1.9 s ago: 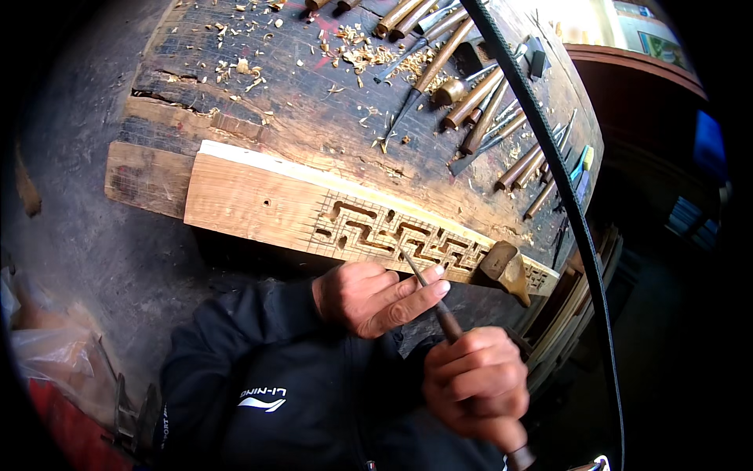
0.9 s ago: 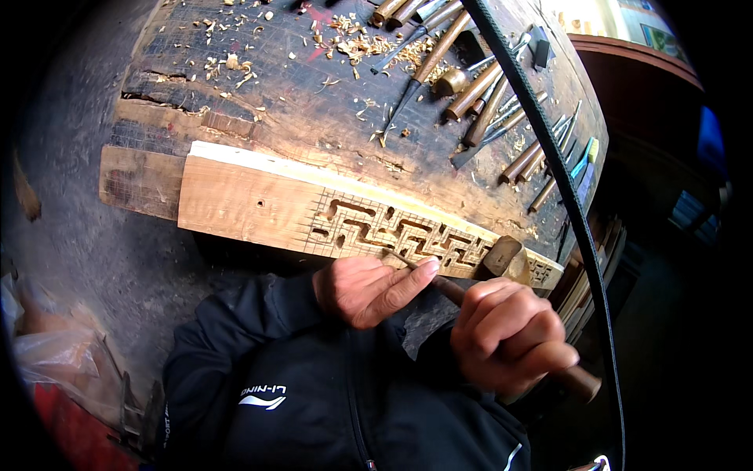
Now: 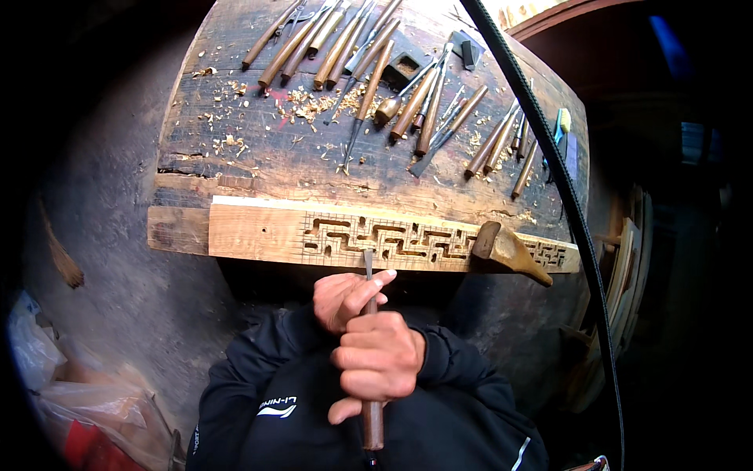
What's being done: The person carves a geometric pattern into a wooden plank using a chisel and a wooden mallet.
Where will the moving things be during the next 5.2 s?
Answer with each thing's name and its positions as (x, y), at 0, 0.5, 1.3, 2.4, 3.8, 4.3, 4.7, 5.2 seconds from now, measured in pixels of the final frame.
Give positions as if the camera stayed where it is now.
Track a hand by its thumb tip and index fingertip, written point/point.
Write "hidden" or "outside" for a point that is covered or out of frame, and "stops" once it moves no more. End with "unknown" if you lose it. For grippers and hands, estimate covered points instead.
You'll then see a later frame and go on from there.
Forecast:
flat chisel with dark brown wooden handle: (372, 336) (420, 319) (475, 86) (533, 254) (545, 305) (507, 300) (476, 277) (469, 277)
left hand: (386, 296)/(377, 278) (366, 279)/(358, 267) (332, 255)/(332, 243) (337, 260)/(331, 247) (238, 310)/(237, 311) (228, 296)/(227, 296) (178, 253)/(175, 247) (344, 217)/(346, 204)
right hand: (328, 417)/(366, 372) (396, 380)/(410, 310) (439, 65)/(434, 77) (530, 291)/(523, 268) (534, 305)/(542, 300) (509, 330)/(504, 305) (496, 303)/(498, 275) (490, 296)/(482, 269)

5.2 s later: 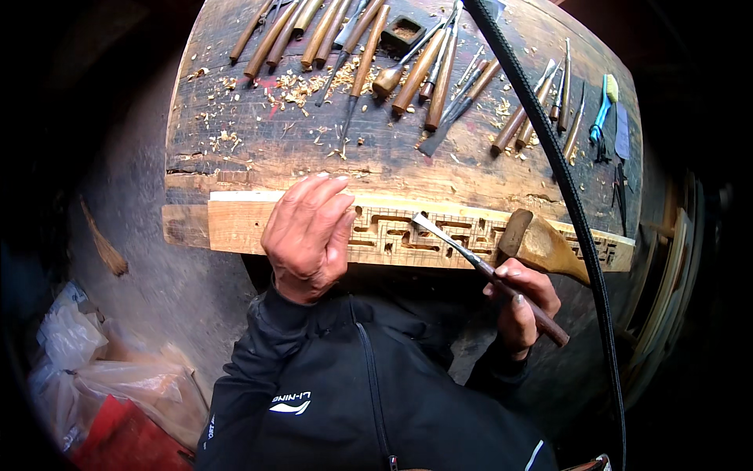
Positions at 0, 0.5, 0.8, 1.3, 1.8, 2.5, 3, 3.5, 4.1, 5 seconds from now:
flat chisel with dark brown wooden handle: (494, 277) (484, 282) (477, 279) (476, 275) (473, 285) (459, 302) (433, 323) (437, 318) (450, 312) (445, 311)
right hand: (516, 302)/(511, 268) (491, 300)/(486, 266) (481, 296)/(476, 263) (480, 286)/(476, 256) (479, 297)/(473, 267) (454, 316)/(458, 284) (410, 329)/(426, 303) (420, 318)/(431, 297) (442, 312)/(450, 288) (440, 317)/(443, 290)

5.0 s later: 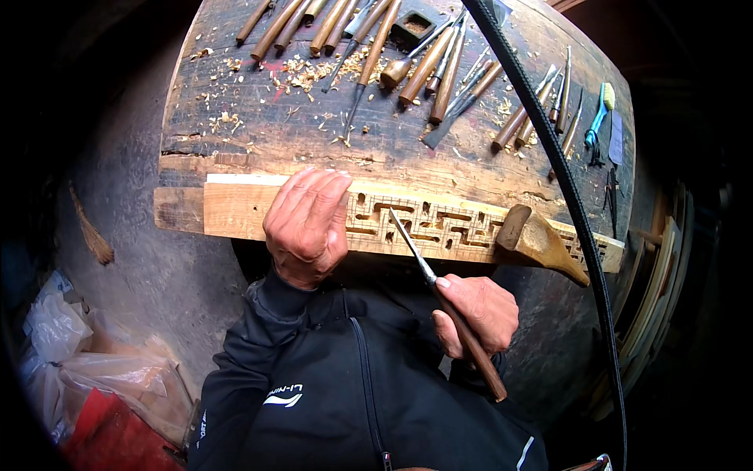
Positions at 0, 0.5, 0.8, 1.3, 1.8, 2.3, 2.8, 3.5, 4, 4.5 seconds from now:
flat chisel with dark brown wooden handle: (445, 301) (445, 302) (447, 304) (460, 297) (456, 292) (458, 294) (457, 296) (456, 300) stops
right hand: (439, 308)/(444, 280) (439, 307)/(446, 277) (442, 307)/(447, 280) (452, 302)/(462, 274) (448, 297)/(459, 267) (450, 299)/(460, 269) (450, 301)/(459, 272) (452, 303)/(458, 275) stops

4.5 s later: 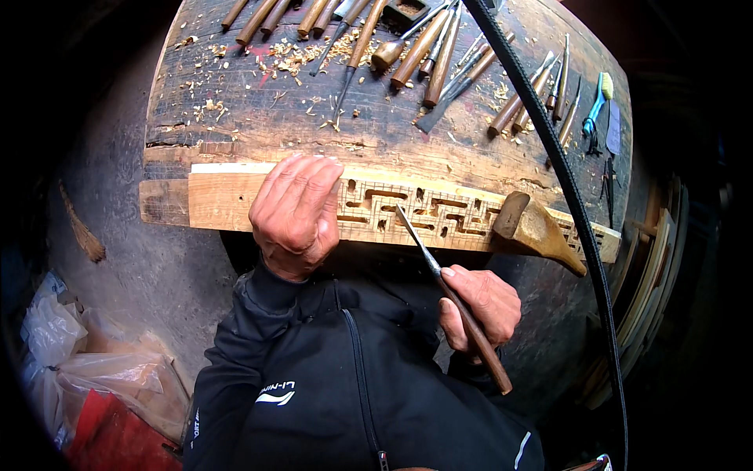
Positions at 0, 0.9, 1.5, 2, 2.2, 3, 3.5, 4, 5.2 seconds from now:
flat chisel with dark brown wooden handle: (452, 296) (452, 305) (451, 304) (450, 305) (448, 304) (443, 312) (417, 329) (273, 265) outside
left hand: (328, 179)/(336, 163) (330, 177)/(336, 163) (331, 176)/(335, 163) (332, 176)/(337, 163) (332, 175)/(336, 162) (325, 211)/(317, 198) (371, 285)/(388, 266) (289, 172)/(295, 161) outside
right hand: (446, 299)/(451, 269) (448, 312)/(451, 282) (448, 310)/(451, 281) (444, 306)/(448, 278) (437, 302)/(445, 275) (434, 310)/(433, 287) (392, 328)/(404, 302) (439, 268)/(464, 241) (539, 224)/(541, 199)

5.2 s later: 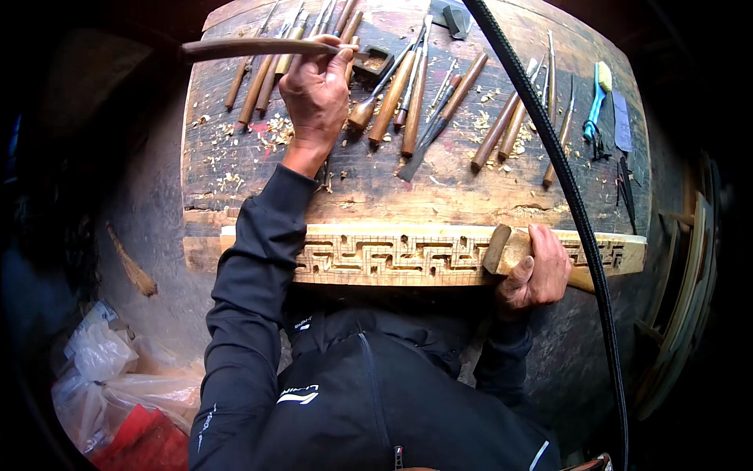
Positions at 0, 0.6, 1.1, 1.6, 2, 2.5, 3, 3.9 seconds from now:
flat chisel with dark brown wooden handle: (294, 47) (262, 230) (438, 242) (430, 249) (432, 247) (432, 245) (431, 246) (409, 276)
left hand: (347, 49)/(341, 45) (308, 228)/(303, 212) (376, 255)/(385, 232) (323, 248)/(339, 208) (331, 252)/(350, 212) (336, 256)/(353, 213) (338, 255)/(353, 213) (339, 251)/(354, 225)
right hand: (531, 251)/(538, 223) (534, 245)/(540, 222) (399, 302)/(414, 210) (523, 282)/(425, 247) (548, 298)/(418, 257) (566, 304)/(421, 259) (562, 288)/(401, 263) (509, 377)/(397, 283)

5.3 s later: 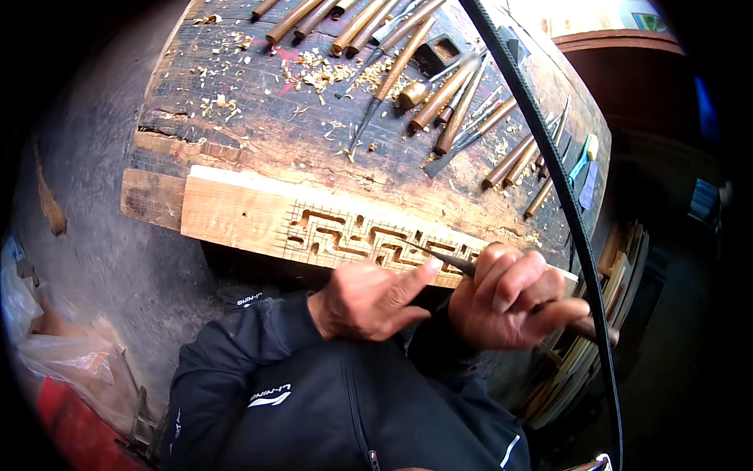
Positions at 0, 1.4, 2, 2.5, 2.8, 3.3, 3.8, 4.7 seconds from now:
flat chisel with dark brown wooden handle: (504, 286) (489, 276) (477, 286) (482, 291) (481, 286) (483, 281) (478, 286) (476, 286)
left hand: (417, 313)/(429, 260) (434, 299)/(443, 238) (433, 294)/(427, 240) (434, 294)/(448, 253) (432, 294)/(449, 252) (434, 292)/(443, 247) (433, 290)/(436, 245) (430, 289)/(437, 250)
right hand: (588, 320)/(518, 313) (572, 295)/(506, 301) (537, 294)/(469, 301) (570, 324)/(500, 325) (572, 314)/(506, 317) (572, 294)/(503, 309) (561, 306)/(486, 312) (567, 317)/(492, 318)

